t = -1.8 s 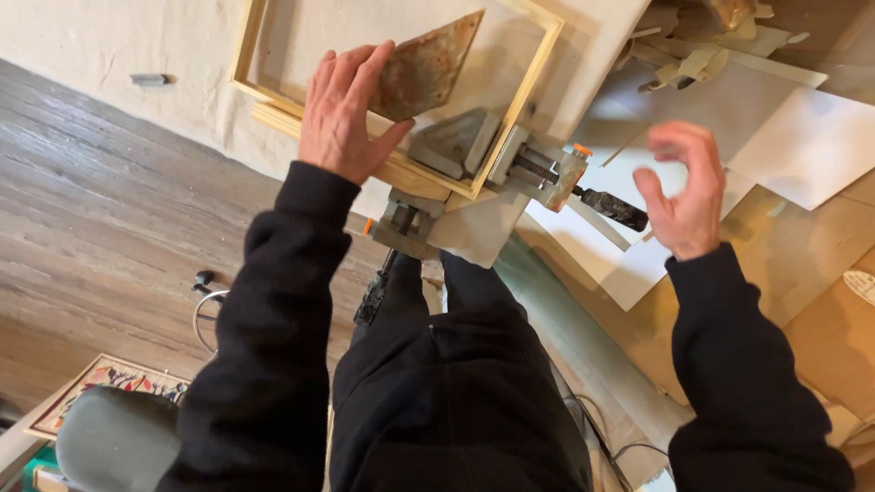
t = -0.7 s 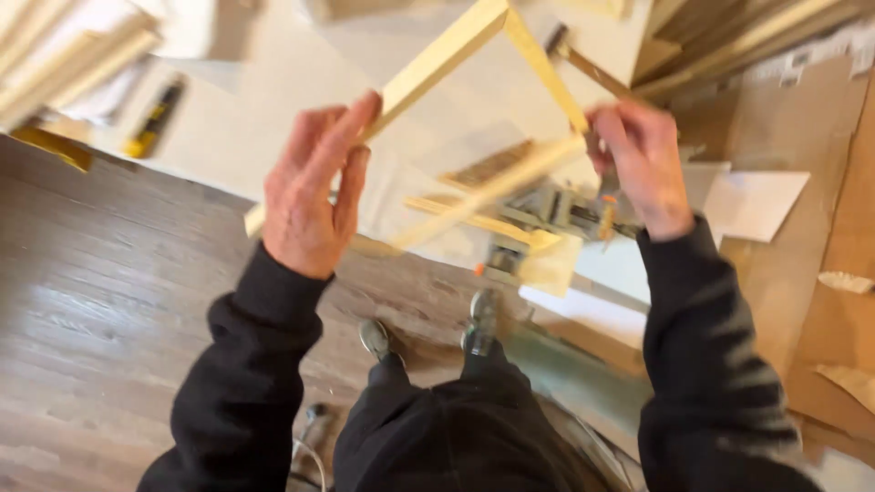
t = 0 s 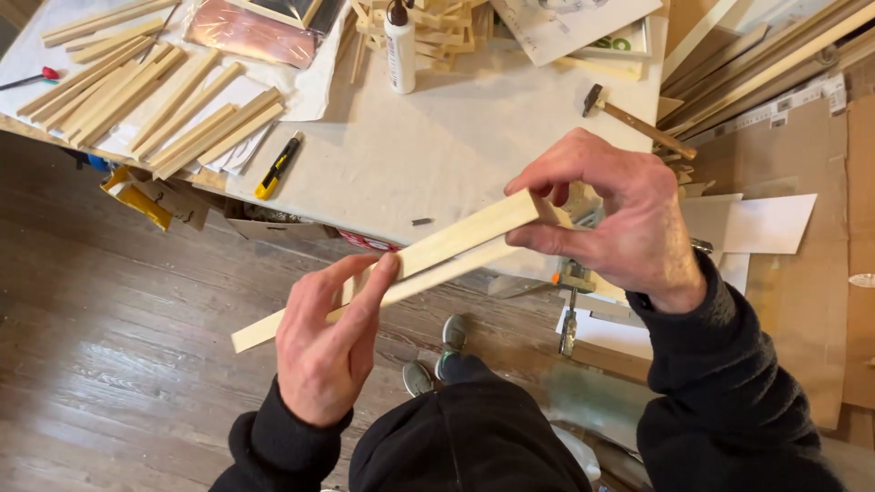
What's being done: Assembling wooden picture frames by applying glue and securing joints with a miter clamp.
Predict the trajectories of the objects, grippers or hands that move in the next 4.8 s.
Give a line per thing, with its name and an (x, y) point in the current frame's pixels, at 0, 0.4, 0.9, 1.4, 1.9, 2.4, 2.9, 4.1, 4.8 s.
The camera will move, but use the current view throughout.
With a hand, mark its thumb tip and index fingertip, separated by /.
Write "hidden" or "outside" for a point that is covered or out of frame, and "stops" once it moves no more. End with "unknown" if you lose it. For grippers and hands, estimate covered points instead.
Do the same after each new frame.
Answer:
light wooden picture frame: (424, 260) (416, 222) outside outside (434, 3) (454, 56) hidden hidden hidden
yellow and black utility knife: (279, 167) (279, 167) (279, 167) (279, 167) (279, 167) (279, 167) (405, 228) (667, 319) (632, 299)
left hand: (376, 298)/(389, 255) (374, 255)/(383, 218) outside outside outside (297, 137)/(294, 124) (413, 235)/(418, 229) (623, 315)/(621, 284) (584, 285)/(601, 261)
right hand: (515, 235)/(520, 194) (575, 154)/(570, 130) (559, 137)/(536, 125) (486, 16)/(492, 3) (477, 26)/(488, 13) (543, 164)/(538, 163) (474, 230)/(464, 202) (629, 308)/(649, 301) (621, 289)/(626, 270)

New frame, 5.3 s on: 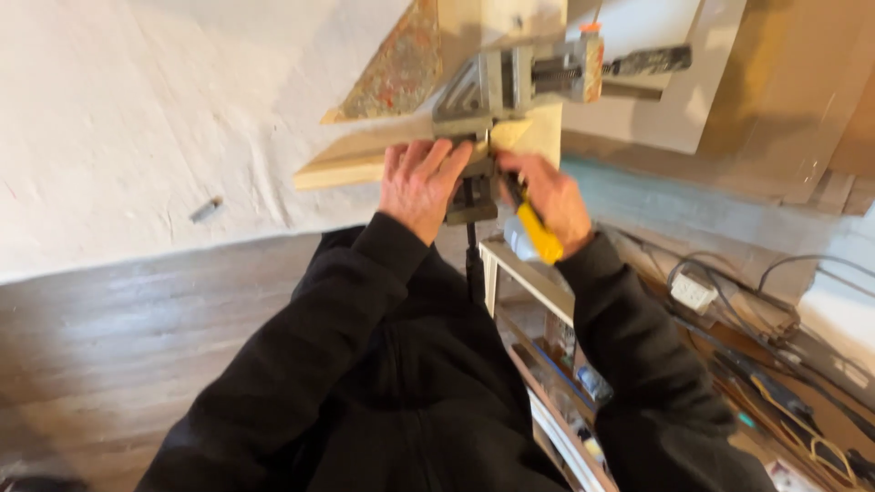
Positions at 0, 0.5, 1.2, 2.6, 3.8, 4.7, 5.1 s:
yellow and black utility knife: (530, 219) (539, 214) (559, 196) (539, 217) (365, 298) (78, 209) (35, 234)
left hand: (456, 174)/(467, 142) (450, 174)/(467, 141) (449, 174)/(466, 142) (457, 172)/(472, 138) (193, 343)/(227, 341) outside outside
right hand: (511, 178)/(513, 157) (514, 170)/(517, 151) (521, 165)/(525, 147) (519, 176)/(517, 157) (333, 309)/(329, 297) (116, 221)/(70, 227) (98, 289)/(64, 286)

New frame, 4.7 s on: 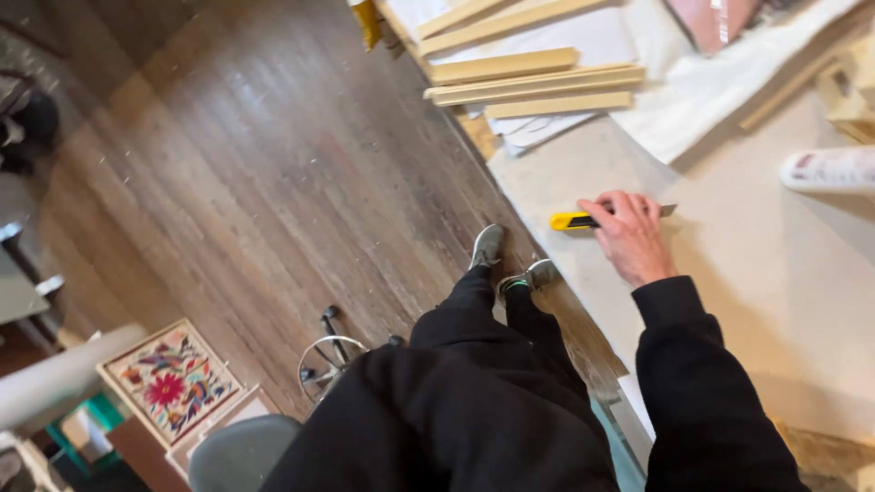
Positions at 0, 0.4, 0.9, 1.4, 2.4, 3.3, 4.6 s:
yellow and black utility knife: (608, 216) (599, 193) stops
long wooden molding strip: (533, 85) (533, 85) (533, 85) (533, 85) (511, 83) (524, 74) (512, 94)
pair of wooden molding strips: (536, 92) (536, 92) (536, 92) (536, 92) (516, 91) (526, 84) (540, 87)
left hand: (642, 458)/(640, 469) (713, 448)/(716, 440) outside (595, 152)/(606, 100) (536, 100)/(566, 64) (549, 75)/(560, 58) (542, 105)/(536, 81)
right hand: (596, 234)/(583, 205) (581, 268)/(580, 248) (595, 319)/(596, 303) (608, 334)/(609, 318) stops

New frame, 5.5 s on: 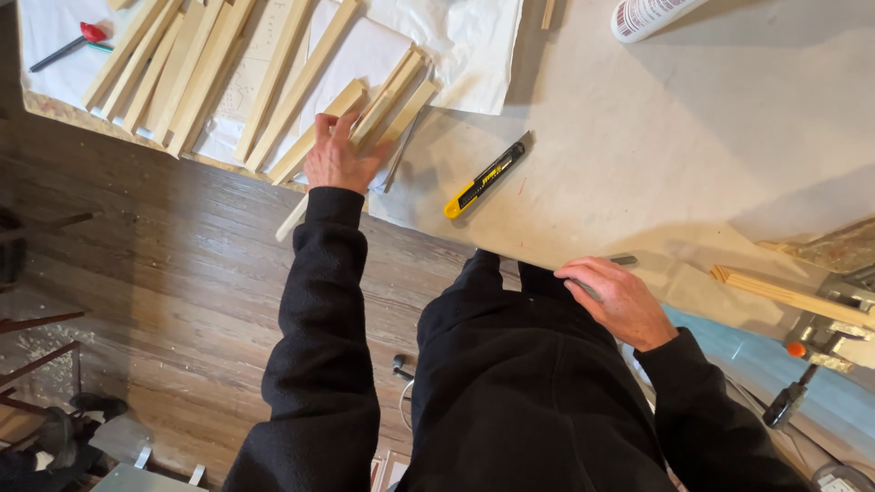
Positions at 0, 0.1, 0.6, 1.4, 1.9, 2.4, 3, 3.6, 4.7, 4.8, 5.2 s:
long wooden molding strip: (353, 145) (345, 151) (337, 127) (352, 139) (364, 151) (609, 151) (573, 186) (561, 157) (626, 226) (635, 236) (603, 259)
short wooden molding strip: (399, 123) (399, 123) (399, 123) (374, 122) (380, 136) (619, 147) (647, 173) (686, 169) (737, 269) (740, 274) (729, 310)
pair of wooden molding strips: (379, 107) (379, 107) (379, 107) (356, 139) (366, 164) (607, 158) (615, 182) (657, 166) stops
left hand: (387, 145)/(355, 116) (389, 149)/(357, 116) (347, 130)/(342, 100) (384, 139)/(360, 98) (402, 143)/(387, 112) (620, 175)/(610, 145) (596, 164)/(594, 132) (576, 170)/(577, 153) (626, 234)/(685, 185) (627, 253)/(689, 200) (591, 273)/(652, 221)
right hand: (569, 286)/(561, 273) (568, 285)/(560, 272) (559, 280)/(552, 268) (558, 281)/(551, 267) (558, 284)/(550, 269) (556, 232)/(554, 216) (579, 227)/(580, 216) (602, 233)/(611, 224) (723, 247)/(714, 229) (711, 246)/(705, 230) (692, 250)/(696, 233)

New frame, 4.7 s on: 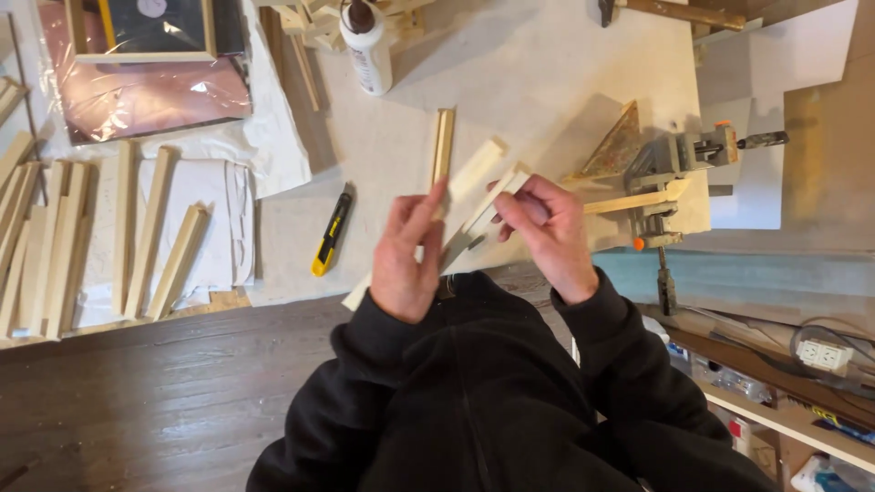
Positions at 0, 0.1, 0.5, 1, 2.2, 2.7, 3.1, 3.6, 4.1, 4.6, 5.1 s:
white glue bottle with brown nozzle: (366, 48) (366, 48) (366, 48) (366, 48) (366, 48) (366, 48) (366, 48) (366, 48) (392, 79) (576, 49) (700, 155)
long wooden molding strip: (427, 223) (433, 227) (421, 255) (405, 270) (420, 244) (424, 241) (427, 249) (393, 255) (317, 359) (317, 337) (320, 304)
short wooden molding strip: (485, 213) (475, 215) (463, 239) (452, 246) (466, 222) (469, 219) (470, 240) (434, 244) (354, 330) (353, 315) (358, 290)
left hand: (434, 228)/(440, 175) (440, 241)/(445, 184) (422, 270)/(430, 211) (441, 270)/(438, 226) (457, 245)/(450, 209) (460, 241)/(453, 205) (462, 265)/(458, 218) (454, 250)/(445, 210) (373, 321)/(355, 286) (374, 295)/(360, 260) (387, 273)/(376, 235)
right hand: (505, 200)/(496, 191) (488, 205)/(483, 196) (465, 216)/(467, 202) (458, 226)/(466, 208) (471, 206)/(479, 180) (475, 201)/(483, 176) (510, 229)/(486, 173) (476, 237)/(452, 186) (428, 80)/(372, 89) (578, 33)/(559, 25) (554, 162)/(571, 114)

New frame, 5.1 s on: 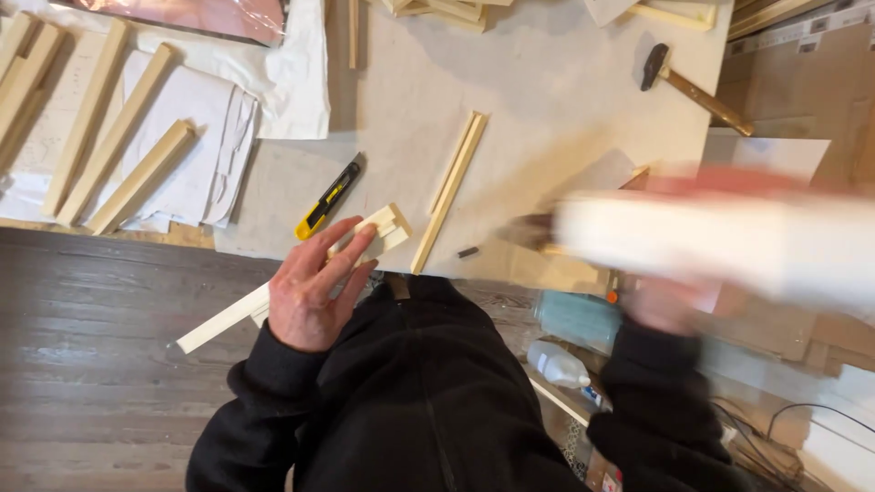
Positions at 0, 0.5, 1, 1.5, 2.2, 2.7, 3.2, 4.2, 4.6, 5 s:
white glue bottle with brown nozzle: (718, 246) (662, 176) (664, 189) (662, 197) (664, 197) (665, 194) (666, 177) (435, 31) (419, 39) (419, 39)
long wooden molding strip: (290, 279) (322, 286) (328, 292) (329, 290) (332, 289) (332, 290) (335, 287) (257, 357) (290, 308) (413, 295)
short wooden molding strip: (335, 275) (365, 292) (371, 304) (373, 303) (375, 304) (377, 305) (380, 303) (302, 346) (332, 319) (447, 314)
left hand: (369, 264)/(371, 223) (406, 292)/(414, 248) (412, 312)/(432, 267) (414, 317)/(438, 268) (417, 318)/(442, 271) (419, 320)/(442, 271) (422, 318)/(445, 272) (346, 344)/(334, 292) (369, 327)/(378, 279) (465, 331)/(497, 291)
right hand: (569, 203)/(599, 163) (693, 210)/(643, 164) (721, 220)/(651, 169) (734, 231)/(660, 163) (738, 232)/(660, 163) (741, 226)/(665, 156) (737, 210)/(669, 141) (415, 72)/(411, 65) (469, 252)/(437, 237) (556, 310)/(538, 290)

